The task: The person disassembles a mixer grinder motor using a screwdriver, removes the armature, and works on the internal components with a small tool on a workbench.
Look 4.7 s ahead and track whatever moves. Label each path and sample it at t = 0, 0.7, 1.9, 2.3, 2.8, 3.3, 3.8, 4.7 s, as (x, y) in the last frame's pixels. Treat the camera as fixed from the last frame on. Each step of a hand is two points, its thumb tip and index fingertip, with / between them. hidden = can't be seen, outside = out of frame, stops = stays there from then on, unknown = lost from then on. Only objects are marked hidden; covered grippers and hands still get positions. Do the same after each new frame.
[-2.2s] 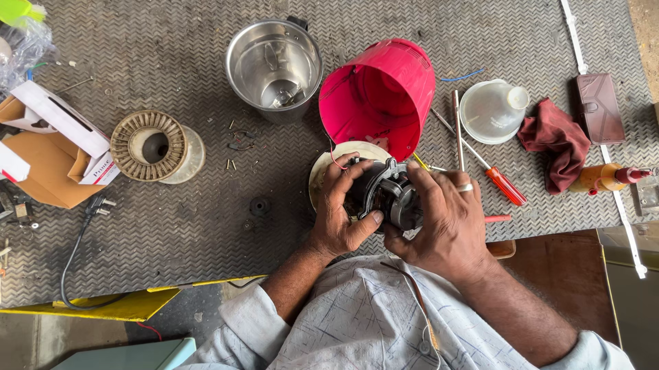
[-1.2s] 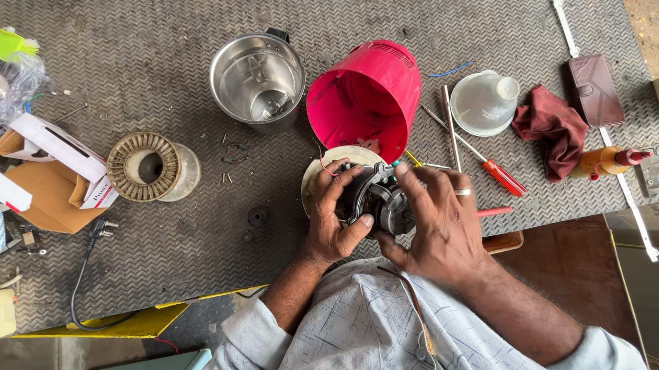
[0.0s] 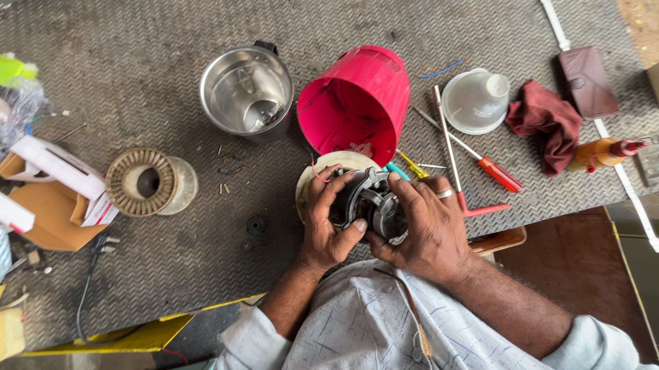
red T-handle socket wrench: (451, 159) (451, 159) (546, 210) (540, 218) (529, 228) (517, 216) (499, 192) (496, 178)
left hand: (362, 225)/(353, 175) (358, 227)/(344, 177) (361, 226)/(346, 177) (363, 227)/(349, 178) (363, 227)/(348, 177) (361, 224)/(346, 176) (358, 221)/(343, 176) (353, 220)/(339, 176)
right hand: (376, 237)/(394, 175) (427, 222)/(445, 170) (627, 213)/(633, 217) (642, 208)/(645, 207) (625, 194)/(625, 181) (610, 194)/(615, 170) (597, 210)/(610, 170) (532, 168)/(548, 154)

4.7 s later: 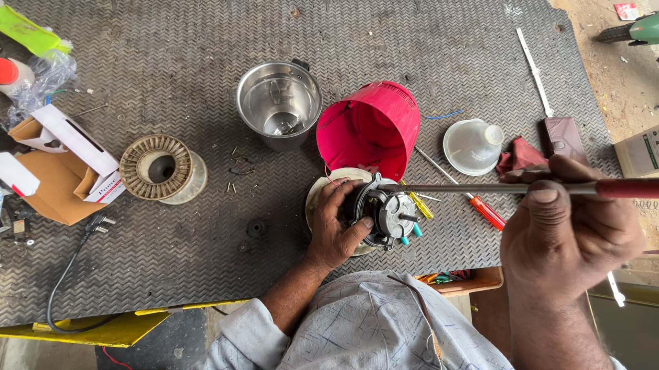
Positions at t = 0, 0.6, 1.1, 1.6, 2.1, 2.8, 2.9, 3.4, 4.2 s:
red T-handle socket wrench: (515, 188) (506, 182) (510, 193) (508, 176) (503, 174) (510, 174) (513, 183) (509, 176) (518, 193)
right hand: (545, 182)/(557, 174) (525, 187)/(540, 160) (533, 213)/(534, 168) (527, 172)/(562, 142) (541, 174)/(560, 175) (586, 182)/(625, 123) (629, 188)/(624, 129) (656, 195)/(602, 147) (618, 191)/(603, 150)

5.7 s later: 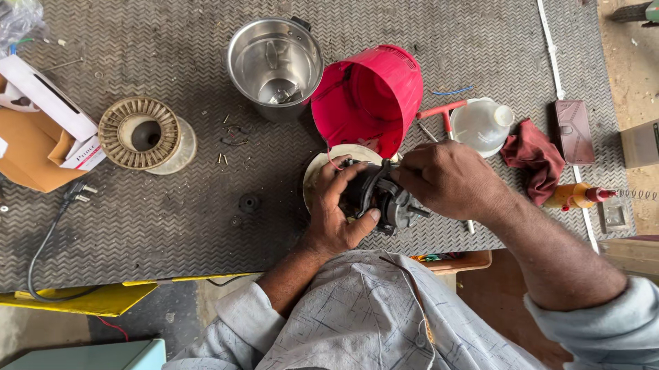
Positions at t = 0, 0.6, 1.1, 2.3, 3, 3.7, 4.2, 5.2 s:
right hand: (395, 178)/(408, 176) (404, 176)/(407, 177) (410, 178)/(418, 182) (407, 183)/(412, 175) (410, 181)/(419, 180) (409, 178)/(411, 175) (411, 181)/(421, 183) (409, 182)/(414, 179)

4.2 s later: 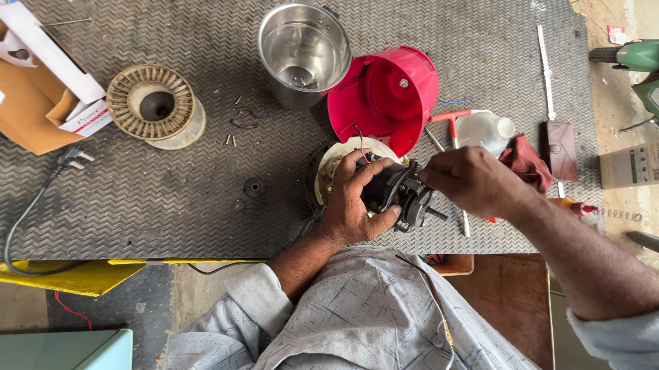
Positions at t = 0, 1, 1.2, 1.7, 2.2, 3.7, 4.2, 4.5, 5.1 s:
silver motor end bracket: (413, 203) (412, 203) (413, 203) (411, 202) (412, 203) (409, 189) (424, 190) (439, 194) (468, 188)
motor armature with black fan: (436, 214) (436, 215) (435, 215) (435, 213) (434, 215) (438, 190) (446, 193) (430, 186) (399, 172)
right hand: (423, 181)/(431, 184) (422, 182)/(425, 180) (423, 183)/(422, 177) (424, 184)/(428, 180) (419, 180)/(426, 185) (402, 208)/(428, 170) (412, 214)/(447, 166) (430, 214)/(462, 166) (465, 192)/(485, 181)

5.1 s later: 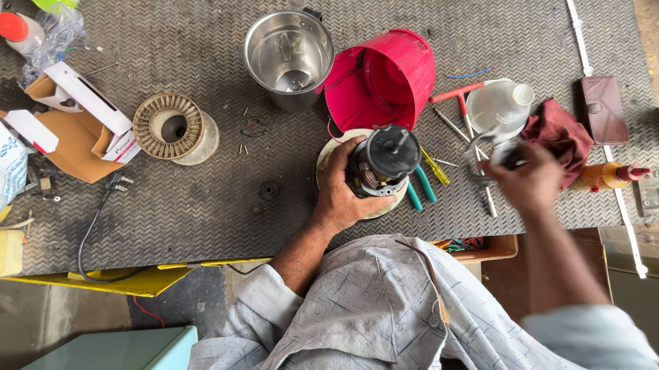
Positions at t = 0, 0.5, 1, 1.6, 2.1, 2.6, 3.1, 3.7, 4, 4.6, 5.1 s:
black motor stator housing: (373, 173) (370, 174) (367, 168) (377, 170) (378, 166) (376, 167) (377, 167) (368, 171) (368, 173) (363, 172) (373, 158)
silver motor end bracket: (491, 159) (448, 164) stops
motor armature with black fan: (390, 152) (385, 153) (407, 147) (462, 141) (490, 127) (469, 134) (416, 158) (392, 167) (392, 168) (385, 162) (377, 127)
left hand: (393, 196)/(364, 140) (388, 200)/(363, 140) (387, 201)/(360, 138) (390, 205)/(366, 139) (387, 200)/(366, 135) (390, 201)/(365, 135) (392, 202)/(368, 136) (393, 198)/(364, 138) (391, 203)/(365, 141) (388, 202)/(367, 138) (378, 168)/(378, 135)
right hand: (487, 164)/(509, 148) (421, 186)/(429, 83) (415, 175)/(408, 110) (489, 177)/(503, 96) (537, 128)/(508, 104) (503, 162)/(521, 92) (420, 202)/(439, 124) (393, 206)/(392, 136) (395, 203)/(389, 134) (391, 198)/(380, 133) (364, 132)/(393, 106)

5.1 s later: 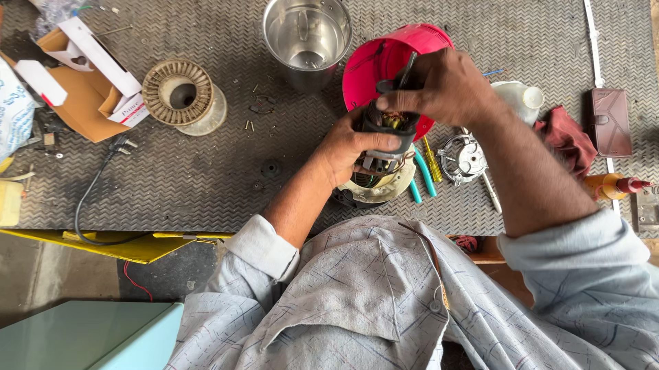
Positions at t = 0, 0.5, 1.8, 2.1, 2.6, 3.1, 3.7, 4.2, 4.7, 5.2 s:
black motor stator housing: (387, 137) (385, 129) (386, 121) stops
motor armature with black fan: (393, 106) (390, 98) (389, 92) (389, 91) (391, 89) (389, 87) (392, 88) (388, 88) (386, 90) (381, 87)
left hand: (392, 144)/(393, 116) (394, 126)/(393, 111) (396, 116)/(390, 107) (398, 117)/(393, 109) (397, 113)/(391, 106) (398, 108)/(394, 106) (398, 113)/(389, 104) (398, 111)/(388, 103) (396, 110)/(388, 105) (388, 103)/(389, 106)
right hand: (381, 108)/(410, 88) (380, 99)/(386, 76) (380, 88)/(385, 80) (384, 88)/(388, 76) (386, 83)/(390, 75) (379, 76)/(389, 66) (391, 74)/(389, 58) (379, 73)/(388, 60) (377, 76)/(384, 70) (377, 73)/(384, 70)

